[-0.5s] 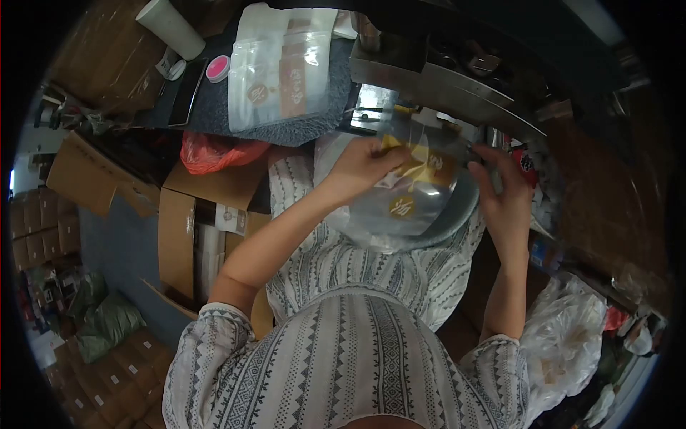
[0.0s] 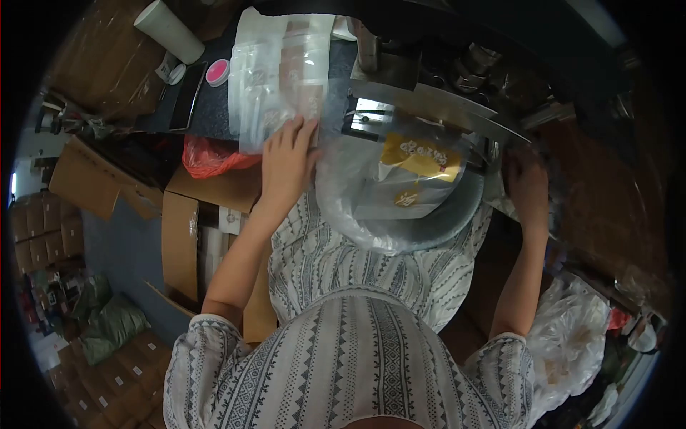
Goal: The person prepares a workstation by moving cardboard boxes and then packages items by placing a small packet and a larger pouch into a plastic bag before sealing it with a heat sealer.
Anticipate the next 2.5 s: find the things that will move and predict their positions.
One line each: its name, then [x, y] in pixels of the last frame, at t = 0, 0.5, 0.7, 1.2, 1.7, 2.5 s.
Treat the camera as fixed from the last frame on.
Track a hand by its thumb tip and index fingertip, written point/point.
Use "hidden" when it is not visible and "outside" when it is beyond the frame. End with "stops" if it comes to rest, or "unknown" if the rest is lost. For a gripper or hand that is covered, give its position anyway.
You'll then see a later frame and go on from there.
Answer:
clear pouch with yellow label: [289, 110] [392, 192] [408, 190] [409, 178] [409, 178] hidden
clear pouch with yellow label: hidden [276, 85] [276, 85] [290, 105] [290, 141] [415, 181]
small white plastic spout: hidden [413, 168] [428, 122] [427, 127] [426, 131] hidden
left hand: [321, 140]/[313, 122] [365, 196]/[364, 189] [400, 165]/[398, 167] [312, 140]/[312, 110] [293, 158]/[298, 146] [415, 142]/[416, 151]
right hand: [511, 157]/[516, 147] [412, 183]/[420, 166] [471, 163]/[482, 142] [517, 156]/[522, 149] [514, 184]/[522, 170] [489, 174]/[493, 156]

